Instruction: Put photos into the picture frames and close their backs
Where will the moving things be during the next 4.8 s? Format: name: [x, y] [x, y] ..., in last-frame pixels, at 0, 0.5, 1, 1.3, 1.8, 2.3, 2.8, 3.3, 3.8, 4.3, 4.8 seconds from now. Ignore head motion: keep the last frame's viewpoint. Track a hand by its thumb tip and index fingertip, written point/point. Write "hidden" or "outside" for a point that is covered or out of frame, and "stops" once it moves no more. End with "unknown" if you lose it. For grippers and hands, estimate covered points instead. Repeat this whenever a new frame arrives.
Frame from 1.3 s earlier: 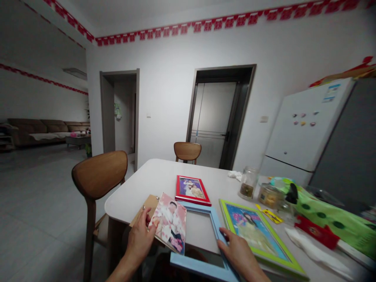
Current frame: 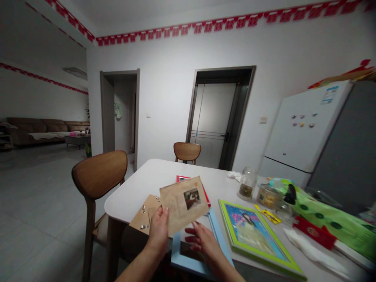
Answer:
light blue picture frame: [197, 238] [199, 236] [198, 235] [198, 235] [196, 235] [196, 235] [196, 235] [193, 233] stops
brown backing board with stand: [147, 215] [147, 215] [147, 215] [147, 215] [155, 215] [170, 215] [196, 234] [194, 233] [194, 233] [193, 232] [192, 221]
pink portrait photo: [184, 204] [210, 237] [200, 234] [198, 235] [196, 226] [196, 226] hidden hidden hidden hidden hidden
left hand: [171, 207]/[176, 204] [185, 250]/[184, 230] [195, 275]/[191, 244] [181, 262]/[184, 235] [144, 230]/[148, 220] [168, 234]/[167, 226] [187, 263]/[190, 249] outside/[187, 254] [189, 280]/[185, 256] [191, 280]/[186, 255] [189, 278]/[184, 256]
right hand: [194, 222]/[188, 220] [220, 228]/[210, 219] [209, 225]/[208, 222] [210, 228]/[211, 221] [164, 232]/[167, 221] [185, 241]/[183, 229] [211, 268]/[208, 256] [208, 251]/[205, 249] [209, 232]/[205, 236] [206, 232]/[203, 234] [182, 232]/[179, 235]

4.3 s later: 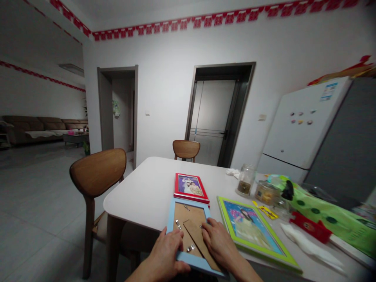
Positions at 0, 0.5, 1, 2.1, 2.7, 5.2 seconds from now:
light blue picture frame: [192, 230] [191, 228] [192, 229] [190, 230] [192, 232] [216, 213]
brown backing board with stand: [192, 229] [192, 219] [192, 219] [188, 231] [190, 232] hidden
left hand: [190, 275]/[184, 251] [187, 273]/[182, 252] [187, 273]/[182, 252] [187, 275]/[183, 250] [189, 279]/[183, 254] [200, 227]/[198, 207]
right hand: [204, 228]/[201, 230] [180, 229]/[177, 231] [179, 229]/[176, 229] [187, 205]/[188, 207] [189, 207]/[189, 209] unknown

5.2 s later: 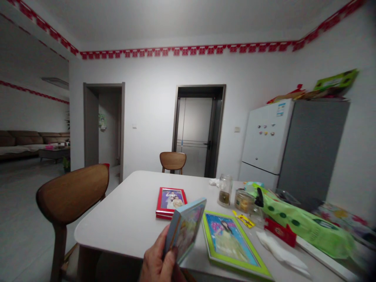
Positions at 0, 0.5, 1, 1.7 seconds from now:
light blue picture frame: [187, 231] [235, 230] [229, 234] [231, 235]
pink portrait photo: [188, 232] [235, 230] [229, 234] [231, 235]
left hand: [172, 249]/[171, 225] [220, 251]/[214, 228] [216, 257]/[215, 244] [210, 258]/[201, 235]

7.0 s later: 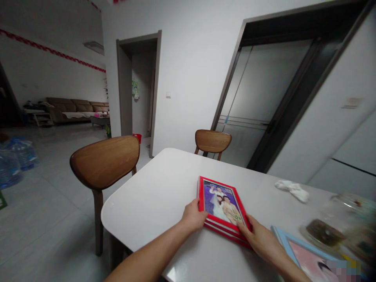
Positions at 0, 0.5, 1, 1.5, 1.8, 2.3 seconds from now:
red picture frame: [223, 204] [214, 192] [161, 235] outside outside outside
purple wedding photo: [223, 204] [211, 190] hidden hidden hidden hidden
left hand: [207, 213]/[205, 200] [192, 214]/[191, 201] [166, 214]/[175, 207] [199, 276]/[210, 268] outside/[202, 259] outside/[197, 252]

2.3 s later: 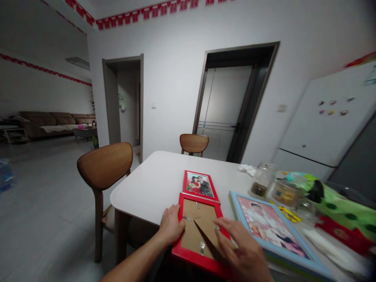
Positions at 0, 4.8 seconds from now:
brown backing board with stand: [201, 229] [151, 209]
red picture frame: [201, 229] [195, 209]
left hand: [182, 220]/[182, 206] [150, 193]/[149, 191]

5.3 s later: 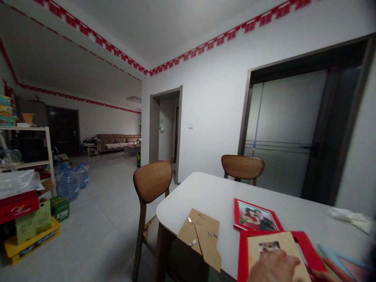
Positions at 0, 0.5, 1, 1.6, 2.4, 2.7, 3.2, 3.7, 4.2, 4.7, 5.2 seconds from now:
brown backing board with stand: [200, 234] [200, 234] [200, 234] [200, 234] [200, 234] [200, 234] [200, 234] [206, 233] [264, 264] outside [277, 279]
red picture frame: [267, 263] [277, 279] outside outside outside outside outside outside outside outside [282, 281]
purple wedding photo: [249, 250] [241, 249] [241, 260] [241, 253] outside outside outside outside outside hidden hidden

